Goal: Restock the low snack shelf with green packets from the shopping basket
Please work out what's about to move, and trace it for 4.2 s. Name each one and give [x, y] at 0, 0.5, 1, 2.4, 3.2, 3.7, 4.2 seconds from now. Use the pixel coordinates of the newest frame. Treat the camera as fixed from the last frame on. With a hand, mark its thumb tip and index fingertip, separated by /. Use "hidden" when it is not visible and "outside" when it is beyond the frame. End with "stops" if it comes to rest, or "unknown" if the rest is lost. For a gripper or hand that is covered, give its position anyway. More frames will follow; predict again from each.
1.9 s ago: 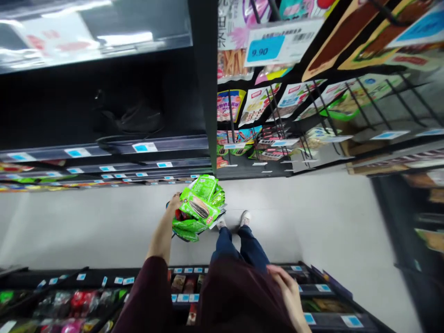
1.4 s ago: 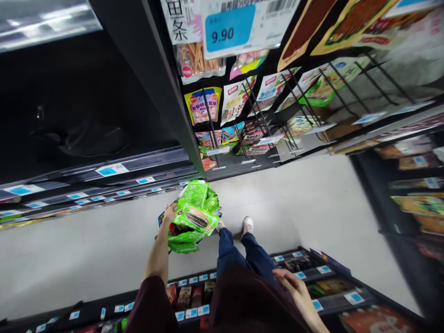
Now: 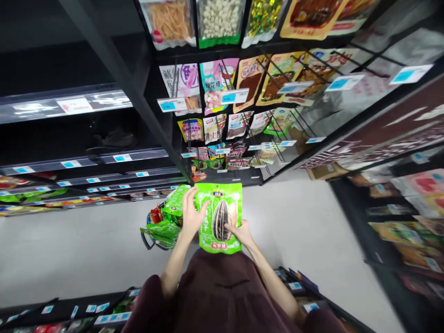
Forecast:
green sunflower seed packet: [220, 218] [231, 209] [233, 207] [232, 206] [238, 206] [240, 207] [242, 208]
left hand: [207, 202]/[199, 190] [225, 219]/[217, 208] [225, 217]/[216, 205] [216, 230]/[214, 218] [210, 217]/[211, 215] [211, 217]/[210, 214] [216, 232]/[227, 221]
right hand: [224, 225]/[228, 225] [245, 212]/[244, 220] [248, 209]/[247, 219] [242, 211]/[240, 208] [261, 202]/[249, 197] [261, 203]/[250, 198] [261, 205]/[251, 202]

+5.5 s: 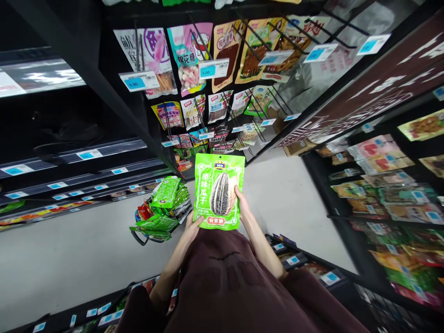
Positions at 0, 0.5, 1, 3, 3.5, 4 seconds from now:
green sunflower seed packet: [219, 191] [217, 192] [204, 209] [204, 162] [203, 160] [202, 154]
right hand: [234, 186]/[227, 187] [233, 187]/[225, 188] [215, 208]/[217, 203] [209, 161]/[210, 161] [206, 163]/[208, 159] [206, 158]/[207, 156]

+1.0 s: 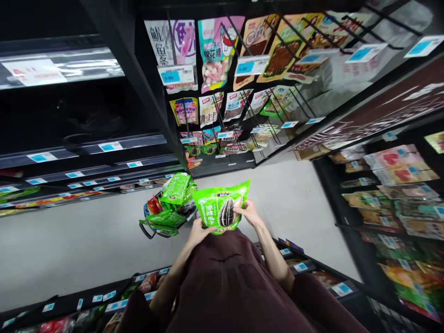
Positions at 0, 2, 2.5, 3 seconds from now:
green sunflower seed packet: [221, 208] [213, 160] [212, 158] [212, 152]
right hand: [233, 208]/[234, 203] [219, 159]/[219, 159] [215, 161]/[217, 157] [215, 156]/[217, 154]

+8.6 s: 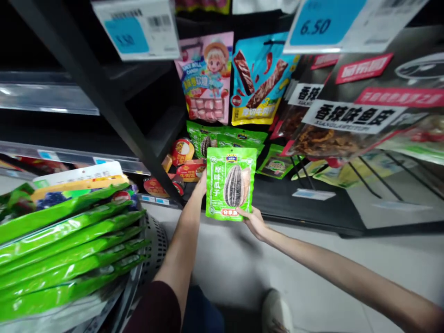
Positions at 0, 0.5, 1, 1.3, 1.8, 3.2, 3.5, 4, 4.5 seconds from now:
green sunflower seed packet: [231, 183] [233, 193] [232, 194] [232, 194] stops
right hand: [237, 211]/[237, 204] [237, 212]/[240, 208] [239, 208]/[238, 209] [243, 207]/[240, 210] stops

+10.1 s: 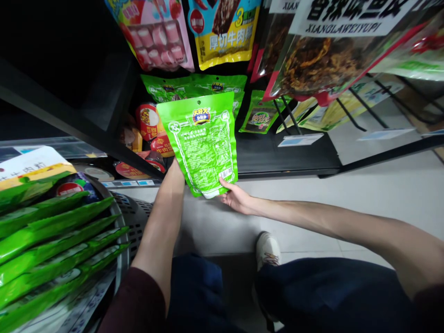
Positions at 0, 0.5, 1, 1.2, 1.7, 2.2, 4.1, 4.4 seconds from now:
green sunflower seed packet: [203, 145] [224, 141] [236, 147] [233, 148] [231, 146] [226, 143] stops
right hand: [217, 181]/[215, 182] [221, 173]/[212, 181] unknown

